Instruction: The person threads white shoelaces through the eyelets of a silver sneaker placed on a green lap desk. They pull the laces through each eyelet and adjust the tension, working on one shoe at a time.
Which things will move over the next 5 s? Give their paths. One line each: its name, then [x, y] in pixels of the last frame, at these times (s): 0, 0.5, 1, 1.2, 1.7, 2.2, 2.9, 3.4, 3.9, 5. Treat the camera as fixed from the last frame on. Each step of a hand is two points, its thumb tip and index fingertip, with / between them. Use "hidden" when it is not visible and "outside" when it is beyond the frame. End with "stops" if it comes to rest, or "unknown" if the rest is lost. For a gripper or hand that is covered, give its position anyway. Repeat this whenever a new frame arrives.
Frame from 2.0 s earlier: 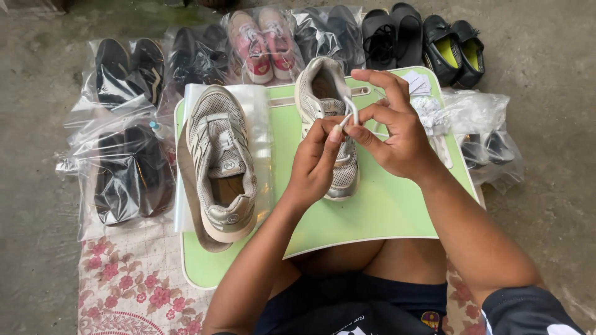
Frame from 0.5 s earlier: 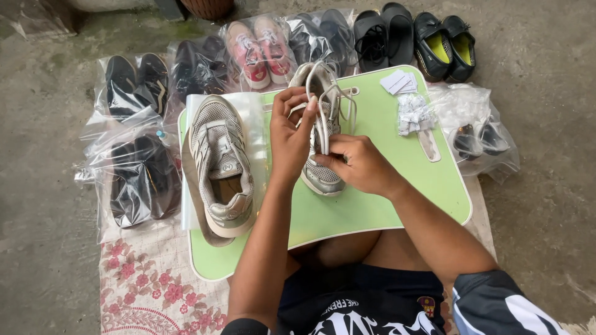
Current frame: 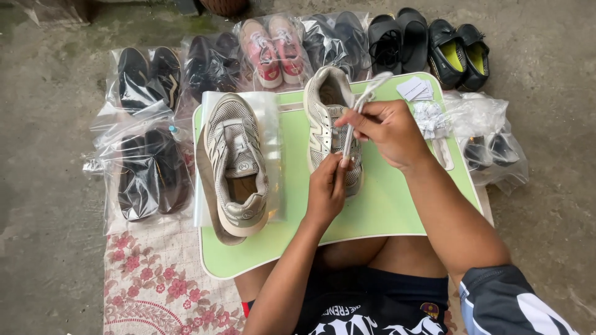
white shoelace: [350, 135] [348, 126] [344, 141] [337, 141] [350, 145] [333, 148] [342, 156] [343, 149] stops
left hand: [343, 160]/[352, 168] [344, 147]/[348, 140] [331, 165]/[336, 173] [337, 153]/[327, 140] [334, 164]/[337, 181] [321, 167]/[331, 176] [327, 173]/[334, 183] [312, 177]/[321, 188] [313, 172]/[321, 183] [340, 152]/[343, 149]
right hand: [346, 112]/[343, 121] [336, 126]/[333, 131] [360, 108]/[352, 109] [337, 129]/[330, 128] [370, 116]/[362, 114] [320, 165]/[317, 168] [352, 134]/[353, 130] [380, 109]/[382, 107] [377, 111]/[380, 113] [343, 133]/[344, 135]

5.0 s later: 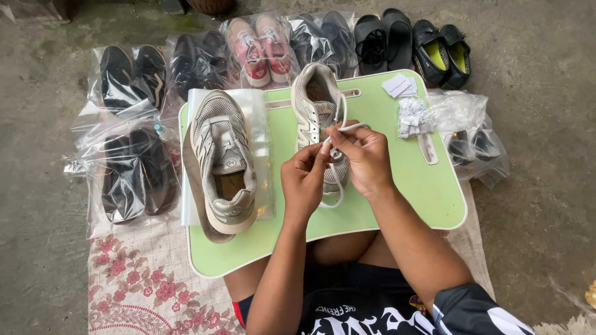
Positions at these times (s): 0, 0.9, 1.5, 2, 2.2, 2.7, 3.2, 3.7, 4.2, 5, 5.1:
white shoelace: [332, 141] [330, 142] [326, 145] [330, 141] [328, 143] [329, 138] [338, 143] [331, 148] [341, 151] [343, 151] [355, 116]
left hand: [327, 147]/[331, 144] [322, 152]/[327, 148] [317, 154]/[321, 148] [313, 151]/[318, 148] [315, 156]/[321, 153] [311, 160]/[317, 159] [323, 159]/[327, 151] [313, 158]/[319, 155] [327, 164]/[334, 166] [319, 162]/[322, 152] [328, 155]/[314, 137]
right hand: [330, 128]/[331, 131] [324, 139]/[324, 139] [329, 137]/[328, 140] [330, 140]/[331, 132] [333, 141]/[332, 132] [362, 105]/[351, 101] [325, 148]/[321, 153] [347, 134]/[334, 131] [364, 126]/[345, 123] [371, 106]/[358, 109] [350, 118]/[337, 122]

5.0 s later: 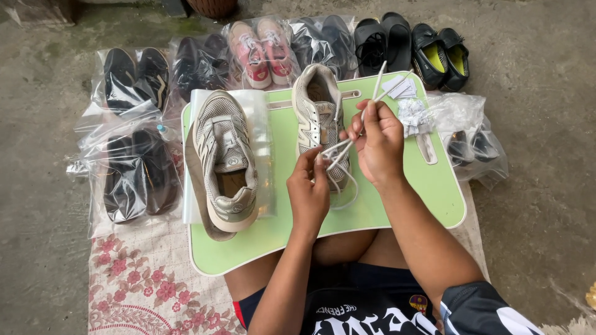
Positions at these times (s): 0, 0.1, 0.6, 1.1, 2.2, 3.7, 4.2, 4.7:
white shoelace: [343, 149] [355, 115] [328, 136] [331, 141] [340, 142] [362, 140] [349, 159] [351, 153]
left hand: [320, 160]/[323, 150] [328, 152]/[314, 135] [335, 136]/[333, 138] [334, 144]/[331, 143] [342, 145]/[340, 141] [337, 160]/[340, 169] [340, 167]/[345, 171] [333, 164]/[338, 174]
right hand: [371, 105]/[358, 108] [350, 116]/[337, 121] [334, 141]/[331, 135] [342, 141]/[334, 147] [350, 138]/[349, 128] [424, 87]/[411, 96] [357, 143]/[340, 126] [374, 128]/[381, 139]

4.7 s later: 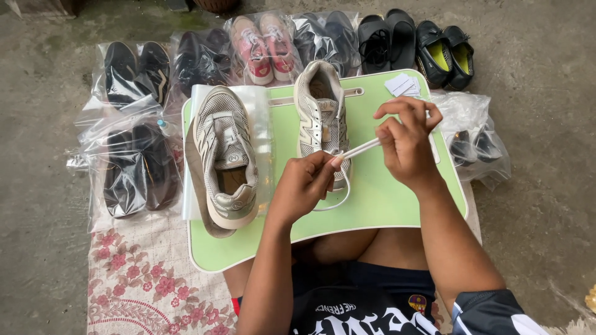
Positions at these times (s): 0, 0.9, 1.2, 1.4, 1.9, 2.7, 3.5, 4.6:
white shoelace: [354, 152] [343, 151] [358, 139] [360, 140] [365, 140] [370, 129] [350, 86] [335, 92]
left hand: [335, 163]/[340, 173] [342, 147]/[344, 162] [336, 144]/[340, 159] [342, 148]/[347, 160] [363, 150]/[362, 151] [349, 152]/[352, 162] [345, 93]/[353, 101] [328, 75]/[337, 86]
right hand: [377, 127]/[384, 139] [347, 140]/[344, 155] [379, 120]/[382, 135] [381, 119]/[384, 135] [373, 118]/[386, 133] [412, 72]/[419, 89] [338, 112]/[327, 109] [331, 150]/[334, 166]

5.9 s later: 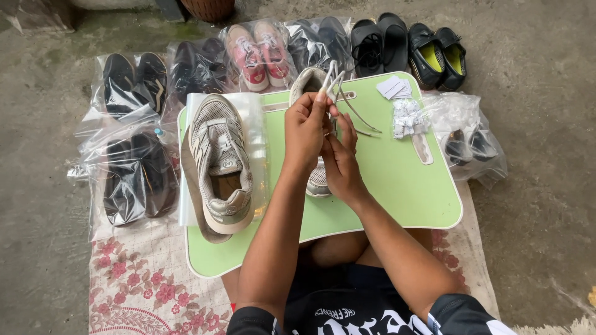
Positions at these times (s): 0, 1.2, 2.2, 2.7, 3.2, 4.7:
white shoelace: [331, 88] [322, 112] [321, 101] [324, 100] stops
left hand: [322, 92]/[332, 104] [333, 129]/[334, 127] [331, 115]/[324, 123] [333, 114]/[329, 124] [333, 113]/[330, 122] [334, 102]/[334, 106]
right hand: [323, 143]/[315, 146] [317, 180]/[334, 153] [318, 182]/[321, 166] [318, 181]/[320, 172] [318, 180]/[319, 174] [312, 179]/[341, 129]

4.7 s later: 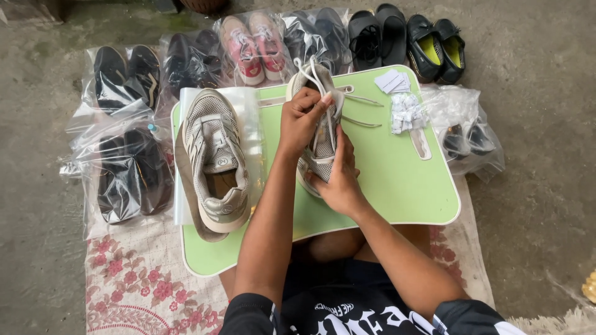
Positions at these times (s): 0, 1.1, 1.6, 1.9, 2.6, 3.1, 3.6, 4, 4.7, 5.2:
white shoelace: [323, 93] [325, 95] [315, 98] [317, 101] [323, 120] [327, 118] [337, 114] [302, 125] [338, 131] [316, 140]
left hand: [330, 98]/[331, 103] [334, 105]/[334, 113] [321, 99]/[326, 105] [323, 105]/[328, 110] [334, 138]/[331, 146] [326, 128]/[325, 137] [311, 119]/[322, 125] [301, 123]/[319, 129] [322, 161]/[326, 158] [325, 152]/[329, 161]
right hand: [308, 177]/[338, 126] [307, 176]/[331, 141] [307, 179]/[329, 141] [308, 180]/[332, 140] [327, 147]/[328, 151] [355, 135]/[344, 136] [349, 108]/[341, 88] [319, 157]/[320, 146] [351, 104]/[347, 111] [334, 145]/[320, 135]

